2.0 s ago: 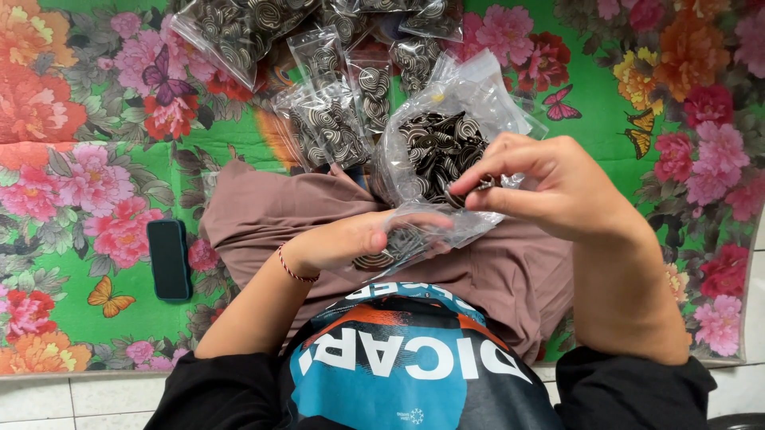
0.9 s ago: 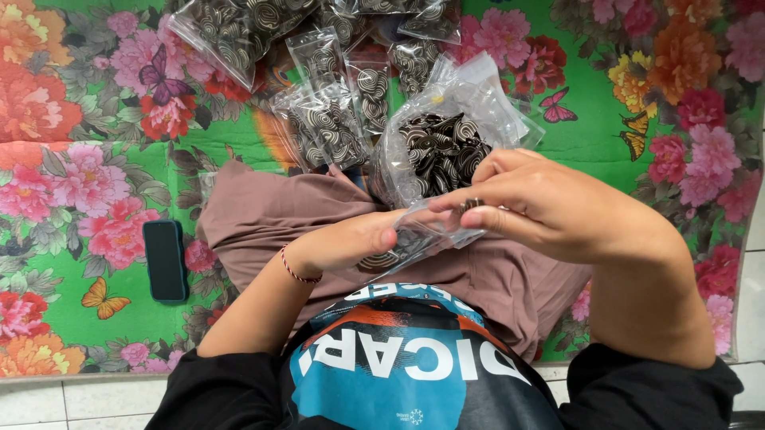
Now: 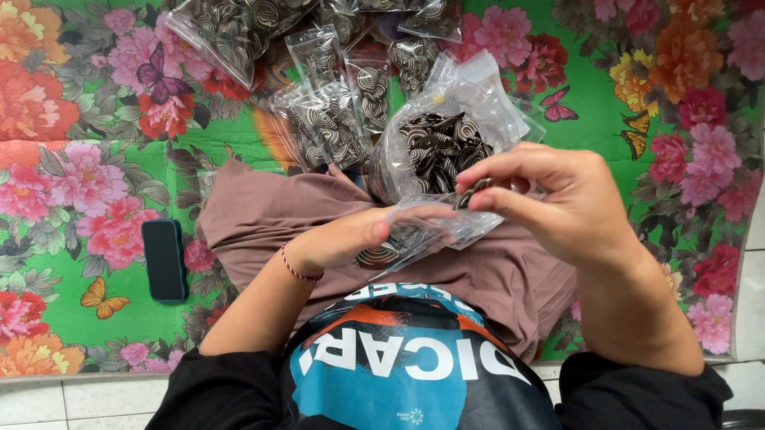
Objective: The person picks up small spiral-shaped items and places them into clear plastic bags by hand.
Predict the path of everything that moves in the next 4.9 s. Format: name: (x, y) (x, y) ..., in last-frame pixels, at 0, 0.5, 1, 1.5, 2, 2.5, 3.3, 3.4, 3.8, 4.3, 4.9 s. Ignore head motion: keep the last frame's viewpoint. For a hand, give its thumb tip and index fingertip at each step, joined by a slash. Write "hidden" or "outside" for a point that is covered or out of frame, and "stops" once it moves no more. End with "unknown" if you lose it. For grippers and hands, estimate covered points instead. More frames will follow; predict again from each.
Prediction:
clear zip pouch with spiral snacks: (406, 236) (412, 233) (343, 201) (376, 192) (381, 194) (384, 197) (397, 209) (393, 212) (398, 217) (398, 225) (349, 193)
handful of dark spiral snacks: (473, 192) (443, 217) (362, 211) (387, 200) (392, 202) (393, 205) hidden hidden hidden hidden hidden
round striped spiral snack: hidden hidden hidden hidden hidden hidden (422, 173) (412, 189) (410, 186) (412, 213) (350, 187)
left hand: (384, 228)/(455, 217) (395, 229)/(451, 208) (253, 187)/(385, 171) (298, 159)/(417, 157) (314, 157)/(419, 161) (324, 162)/(423, 168) (371, 202)/(427, 175) (374, 207)/(433, 178) (353, 181)/(445, 185) (369, 184)/(446, 195) (320, 200)/(396, 162)
right hand: (468, 200)/(464, 178) (461, 203)/(458, 200) (456, 138)/(439, 138) (444, 154)/(438, 148) (466, 155)/(462, 148) (451, 158)/(449, 150) (451, 168)/(449, 159) (434, 182)/(430, 171) (447, 173)/(420, 158) (443, 201)/(441, 194) (508, 83)/(480, 97)

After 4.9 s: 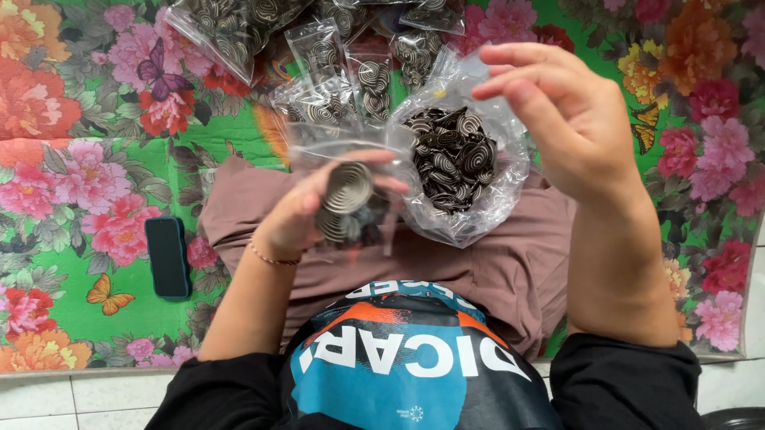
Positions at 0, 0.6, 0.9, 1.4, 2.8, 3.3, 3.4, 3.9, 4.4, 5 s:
clear zip pouch with spiral snacks: (347, 193) (345, 194) (343, 196) (364, 209) (360, 209) (361, 207) (361, 205) (358, 201) (366, 216) (373, 225)
round striped spiral snack: (348, 188) (345, 187) (346, 189) (365, 204) (361, 201) (363, 199) (362, 198) (358, 195) (371, 210) (368, 224)
few dark spiral snacks: hidden hidden hidden hidden hidden hidden hidden (421, 142) (443, 153) (460, 162)
left hand: (317, 202)/(396, 161) (335, 195)/(376, 171) (334, 194)/(376, 172) (355, 207)/(394, 184) (351, 199)/(384, 178) (353, 199)/(385, 178) (353, 198)/(385, 178) (348, 191)/(380, 171) (363, 208)/(396, 188) (342, 206)/(404, 204)
right hand: (511, 79)/(482, 93) (444, 147)/(439, 145) (460, 149)/(458, 149) (460, 130)/(454, 130) (458, 154)/(455, 159) (449, 159)/(444, 145) (443, 157)/(437, 147) (426, 153)/(426, 136) (457, 162)/(452, 135) (480, 166)/(459, 159)

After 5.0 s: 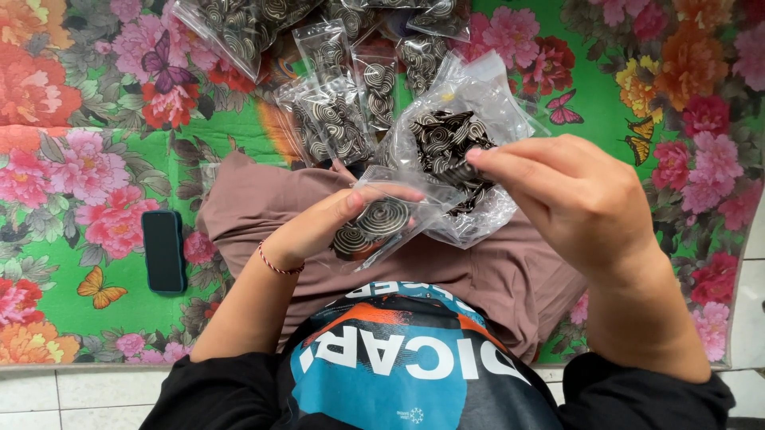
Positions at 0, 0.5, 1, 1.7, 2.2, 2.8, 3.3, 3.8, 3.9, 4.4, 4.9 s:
clear zip pouch with spiral snacks: (388, 219) (389, 222) (391, 227) (399, 227) (401, 232) (414, 232) (414, 234) (416, 231) (417, 230) (424, 206) (428, 214)
round striped spiral snack: (384, 217) (385, 221) (386, 228) (401, 229) (406, 234) (406, 232) (406, 231) (405, 224) (405, 224) (397, 203) hidden
few dark spiral snacks: (478, 159) (469, 163) (446, 199) (488, 170) (457, 203) (433, 224) hidden hidden hidden hidden hidden
left hand: (361, 198)/(418, 200) (365, 203)/(423, 208) (379, 207)/(426, 200) (385, 215)/(443, 215) (385, 206)/(448, 216) (400, 190)/(446, 218) (403, 188)/(446, 222) (427, 254)/(438, 214) (430, 254)/(438, 217) (429, 224)/(430, 184) (433, 209)/(430, 168)
right hand: (497, 164)/(477, 156) (490, 173)/(464, 165) (459, 207)/(442, 194) (491, 170)/(482, 158) (467, 202)/(463, 194) (474, 195)/(430, 229) (452, 214)/(429, 225) (453, 212)/(434, 212) (451, 214)/(422, 216) (520, 144)/(478, 139) (477, 195)/(479, 195)

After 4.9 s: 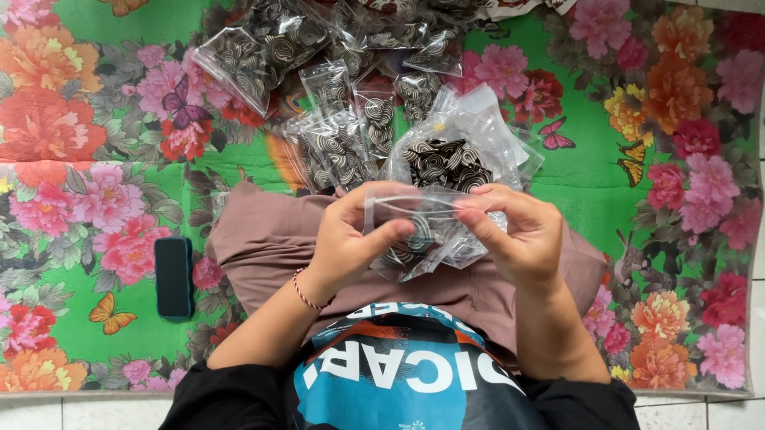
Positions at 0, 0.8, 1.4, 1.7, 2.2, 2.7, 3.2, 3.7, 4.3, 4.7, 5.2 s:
clear zip pouch with spiral snacks: (416, 232) (429, 246) (427, 250) (427, 251) (426, 254) (420, 249) (423, 230) (410, 237) (345, 157) (348, 149) (369, 140)
round striped spiral snack: hidden hidden hidden hidden hidden hidden (405, 226) (399, 228) (330, 141) (327, 136) (344, 111)
left hand: (419, 226)/(416, 190) (426, 214)/(434, 211) (428, 226)/(434, 221) (436, 233)/(434, 221) (432, 242)/(424, 239) (409, 225)/(420, 224) (407, 253)/(408, 198) (385, 254)/(389, 221) (342, 194)/(348, 188) (358, 221)/(358, 181) (364, 244)/(343, 176)
right hand: (461, 213)/(463, 213) (460, 219)/(466, 218) (444, 229)/(452, 226) (439, 231)/(448, 230) (435, 242)/(444, 239) (441, 229)/(445, 228) (462, 212)/(457, 216) (452, 214)/(450, 219) (511, 192)/(499, 176) (398, 235)/(404, 224) (401, 230)/(422, 217)

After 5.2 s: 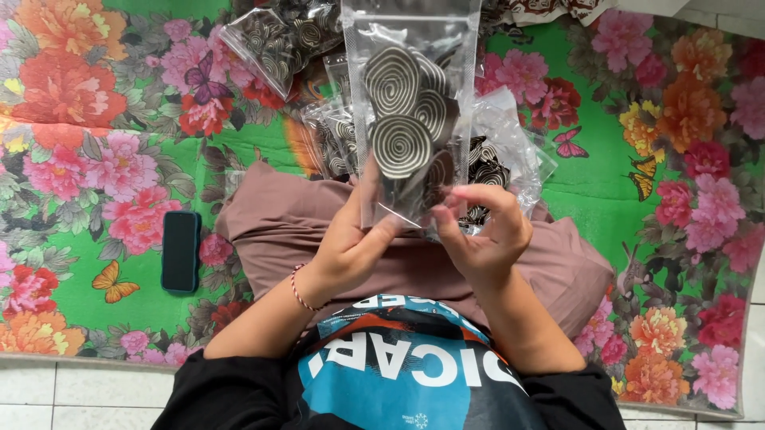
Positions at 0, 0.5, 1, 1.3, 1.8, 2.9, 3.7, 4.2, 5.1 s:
clear zip pouch with spiral snacks: (409, 113) (455, 89) (340, 146) (277, 102) (358, 102) (348, 119) stops
empty clear zip pouch: hidden hidden hidden hidden hidden (535, 84) (567, 88) (578, 92) (567, 70)
round striped spiral snack: (392, 80) (424, 66) (320, 150) (264, 107) hidden hidden hidden hidden hidden
left hand: (396, 214)/(382, 145) (393, 213)/(387, 218) (391, 224)/(391, 178) (314, 134)/(298, 121) (381, 128)/(351, 124) (549, 114)/(545, 102) (546, 96)/(560, 34) (576, 86)/(580, 89) (579, 112)/(578, 111)
right hand: (434, 203)/(456, 192) (461, 212)/(468, 225) (414, 230)/(414, 235) (503, 205)/(503, 207) (592, 184)/(593, 180) (504, 156)/(525, 118) (586, 113)/(573, 113) (604, 108)/(618, 102) (576, 118)/(573, 111)

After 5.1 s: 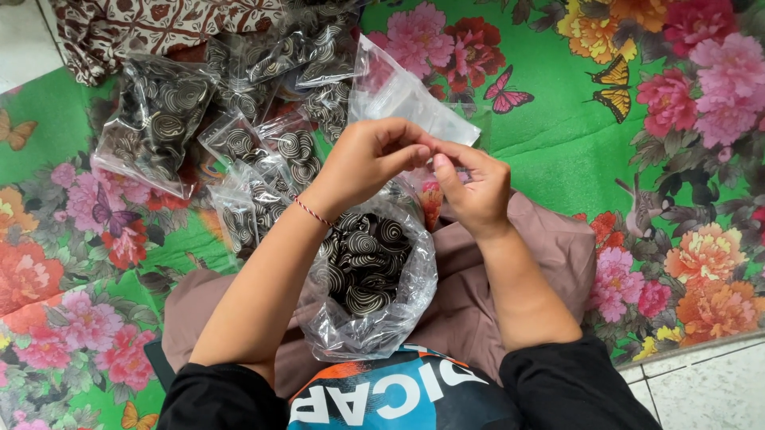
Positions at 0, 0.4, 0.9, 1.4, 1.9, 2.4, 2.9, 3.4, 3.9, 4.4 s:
empty clear zip pouch: (392, 102) (421, 97) (413, 127) (350, 194) (318, 269) (270, 310) (284, 362) (203, 392) (213, 347) (229, 334)
left hand: (428, 152)/(429, 147) (430, 164)/(415, 159) (414, 165)/(399, 172) (391, 288)/(369, 290) (366, 328)/(349, 318) (351, 389)/(336, 374) (279, 400)/(270, 412) outside (304, 424)/outside (330, 398)/(318, 398)
right hand: (434, 154)/(428, 144) (424, 155)/(418, 162) (419, 170)/(426, 175) (388, 292)/(411, 288) (346, 335)/(377, 337) (325, 387)/(343, 364) (316, 385)/(345, 399) (319, 387)/(290, 392) (320, 379)/(307, 384) (323, 405)/(273, 366)

